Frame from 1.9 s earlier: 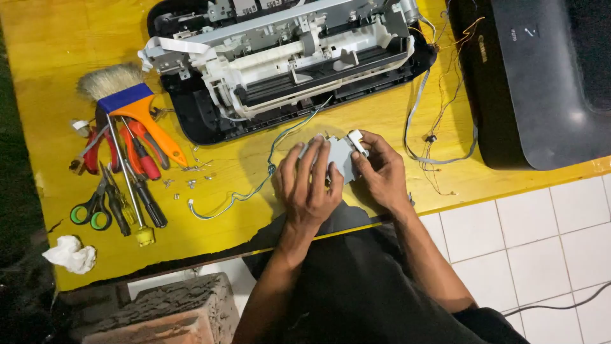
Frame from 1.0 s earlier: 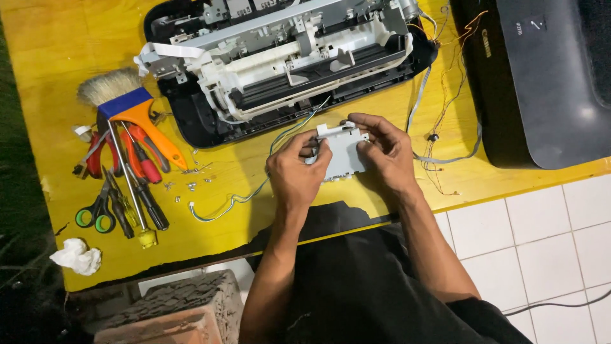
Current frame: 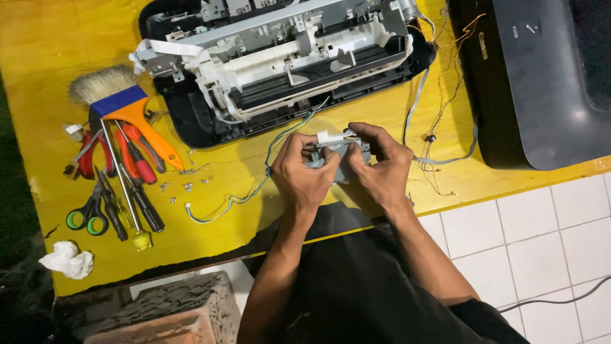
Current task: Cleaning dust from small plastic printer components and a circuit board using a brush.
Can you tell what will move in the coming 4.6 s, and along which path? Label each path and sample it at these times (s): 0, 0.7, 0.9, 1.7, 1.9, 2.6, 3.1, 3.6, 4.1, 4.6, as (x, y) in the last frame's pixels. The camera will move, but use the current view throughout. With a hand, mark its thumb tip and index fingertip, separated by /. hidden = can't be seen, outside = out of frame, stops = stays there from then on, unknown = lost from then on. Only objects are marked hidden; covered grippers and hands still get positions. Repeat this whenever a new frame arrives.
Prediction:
green circuit board on gray metal bracket: (342, 157) (344, 158) (345, 159) (342, 160) (338, 159) (338, 163) (343, 163) (344, 165) (341, 170) (339, 173)
small white plastic printer part: (332, 139) (339, 140) (338, 142) (338, 143) (334, 142) (334, 142) (341, 147) (341, 149) (338, 148) (334, 153)
left hand: (323, 150)/(317, 148) (326, 151)/(323, 151) (325, 155)/(321, 151) (327, 156)/(323, 151) (323, 155)/(320, 149) (319, 154)/(320, 145) (325, 157)/(327, 151) (332, 159)/(329, 150) (317, 144)/(330, 145) (315, 144)/(322, 147)
right hand: (351, 143)/(352, 123) (358, 147)/(356, 129) (359, 149)/(356, 133) (347, 152)/(353, 134) (342, 152)/(350, 134) (354, 152)/(352, 135) (362, 154)/(355, 137) (364, 155)/(359, 141) (361, 155)/(356, 141) (356, 160)/(351, 144)

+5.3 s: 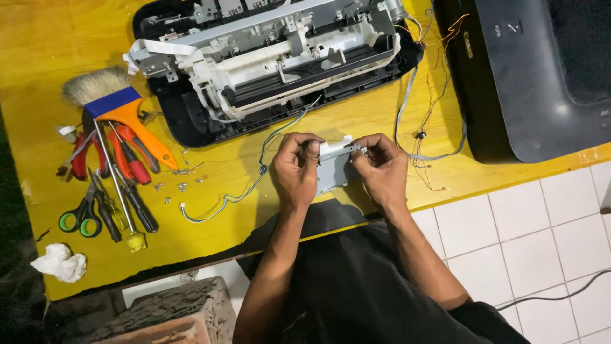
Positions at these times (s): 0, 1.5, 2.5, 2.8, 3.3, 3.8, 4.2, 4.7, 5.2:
green circuit board on gray metal bracket: (337, 168) (339, 171) (348, 150) (344, 143) (340, 143) (342, 141) (348, 147) (342, 154) (340, 161)
small white plastic printer part: (335, 146) (339, 149) (346, 154) (340, 161) (339, 166) (338, 164) (351, 141) (338, 131) (341, 141)
left hand: (314, 140)/(321, 145) (317, 141)/(332, 156) (308, 145)/(334, 136) (321, 160)/(327, 139) (329, 172)/(314, 163) (323, 174)/(318, 152) (341, 155)/(335, 138) (329, 142)/(328, 140) (319, 141)/(329, 149)
right hand: (353, 153)/(355, 147) (357, 156)/(358, 148) (365, 163)/(368, 160) (362, 165)/(358, 166) (363, 157)/(382, 145) (357, 176)/(351, 172) (371, 158)/(368, 155) (359, 144)/(360, 124) (359, 151)/(362, 142)

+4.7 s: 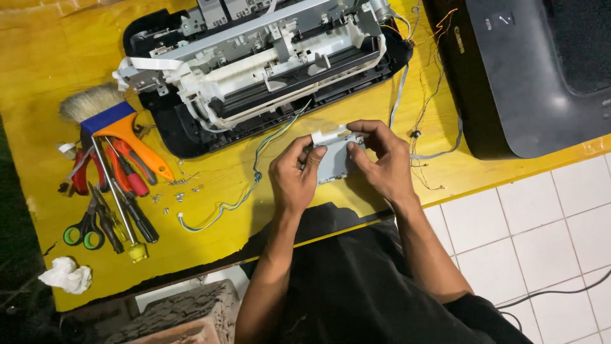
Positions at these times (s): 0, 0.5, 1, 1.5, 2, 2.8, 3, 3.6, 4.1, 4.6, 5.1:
green circuit board on gray metal bracket: (335, 158) (333, 164) (334, 173) (330, 173) (339, 174) (330, 162) (331, 162) (325, 157) stops
small white plastic printer part: (328, 135) (332, 144) (334, 150) (325, 148) (312, 145) (291, 144) (297, 147) (286, 160) (274, 161) (272, 160) (200, 171)
left hand: (320, 147)/(319, 144) (309, 147)/(320, 153) (321, 162)/(325, 154) (313, 158)/(316, 150) (301, 158)/(300, 149) (296, 165)/(289, 162) (309, 168)/(282, 140) (304, 177)/(273, 135) (294, 172)/(253, 141) (283, 175)/(256, 139) (232, 169)/(205, 155)
right hand: (351, 147)/(351, 127) (352, 153)/(355, 144) (356, 158)/(355, 149) (349, 153)/(348, 145) (353, 158)/(355, 151) (343, 184)/(345, 187) (348, 179)/(345, 188) (304, 183)/(296, 171) (216, 229)/(217, 221) (179, 234)/(181, 232) (177, 194)/(168, 191)

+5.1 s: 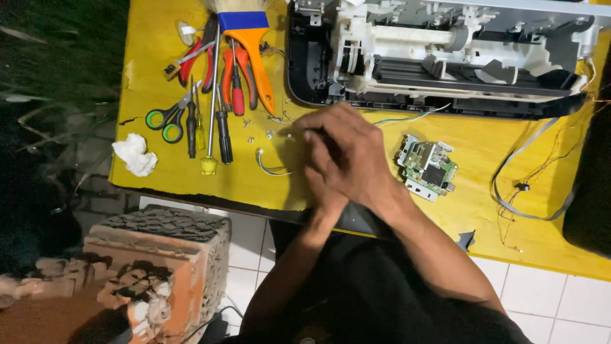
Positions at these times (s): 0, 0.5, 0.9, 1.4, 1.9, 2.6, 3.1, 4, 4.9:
small white plastic printer part: (317, 121) (251, 98) (238, 89) (241, 91) (252, 95) (390, 142) (446, 139) (443, 139) (431, 131)
paintbrush with orange handle and blue band: (245, 33) (245, 33) (244, 28) (242, 27) (273, 36) (475, 189) (507, 193) (456, 171) (471, 168)
left hand: (354, 136)/(326, 107) (274, 107)/(222, 75) (256, 105)/(211, 80) (259, 101)/(211, 77) (264, 110)/(224, 74) (387, 178)/(391, 115) (435, 173)/(436, 125) (419, 161)/(433, 150) (420, 170)/(422, 123)
right hand: (305, 136)/(297, 129) (267, 81)/(258, 69) (266, 95)/(260, 48) (251, 79)/(263, 42) (299, 94)/(271, 74) (488, 191)/(501, 171) (447, 182)/(462, 161) (438, 169)/(448, 160) (447, 170)/(458, 170)

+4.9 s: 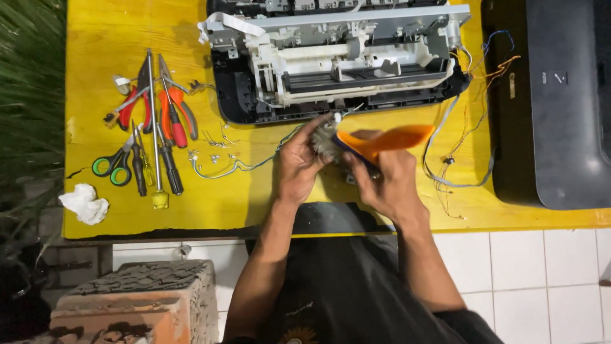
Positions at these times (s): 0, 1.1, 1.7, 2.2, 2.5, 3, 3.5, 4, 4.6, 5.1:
small white plastic printer part: (334, 122) (315, 129) (319, 138) (325, 138) (319, 139) (316, 141) (314, 143) (311, 145) (321, 145) (321, 145)
paintbrush with orange handle and blue band: (361, 143) (344, 156) (403, 120) (414, 126) (358, 151) (353, 141) (357, 151) (352, 149) (365, 147) (351, 155)
left hand: (335, 158)/(325, 118) (311, 141)/(306, 115) (311, 146)/(308, 123) (325, 147)/(318, 123) (319, 145)/(315, 125) (318, 145)/(313, 127) (325, 147)/(317, 125) (321, 152)/(318, 134) (325, 156)/(327, 140) (326, 156)/(326, 138)
right hand: (347, 151)/(354, 149) (355, 164)/(344, 149) (386, 128)/(383, 116) (378, 130)/(391, 119) (341, 161)/(351, 154) (334, 147)/(341, 139) (330, 151)/(338, 137) (327, 152)/(331, 135) (342, 146)/(346, 134) (345, 151)/(344, 145)

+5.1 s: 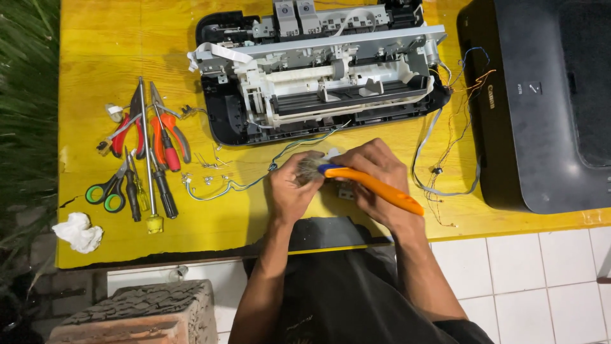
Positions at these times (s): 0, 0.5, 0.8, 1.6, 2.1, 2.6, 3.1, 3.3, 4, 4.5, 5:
small white plastic printer part: (314, 164) (313, 164) (313, 164) (311, 165) (307, 161) (312, 161) (317, 162) (312, 160) (298, 155) stops
paintbrush with orange handle and blue band: (344, 174) (338, 178) (365, 160) (362, 158) (359, 165) (341, 175) (367, 166) (363, 170) (361, 161) (369, 152) (378, 157)
left hand: (320, 174)/(319, 158) (316, 176)/(314, 161) (325, 174)/(315, 154) (318, 167)/(314, 147) (319, 169)/(310, 149) (306, 179)/(314, 142) (323, 173)/(325, 153) (329, 175)/(324, 155) (300, 161)/(295, 141) (305, 163)/(298, 141) (298, 171)/(292, 141)
right hand: (338, 171)/(336, 165) (331, 177)/(328, 168) (354, 164)/(355, 156) (354, 156)/(351, 148) (345, 164)/(345, 156) (327, 176)/(327, 165) (347, 166)/(351, 155) (339, 171)/(345, 156) (353, 167)/(352, 156) (363, 154)/(354, 147) (363, 157)/(361, 150)

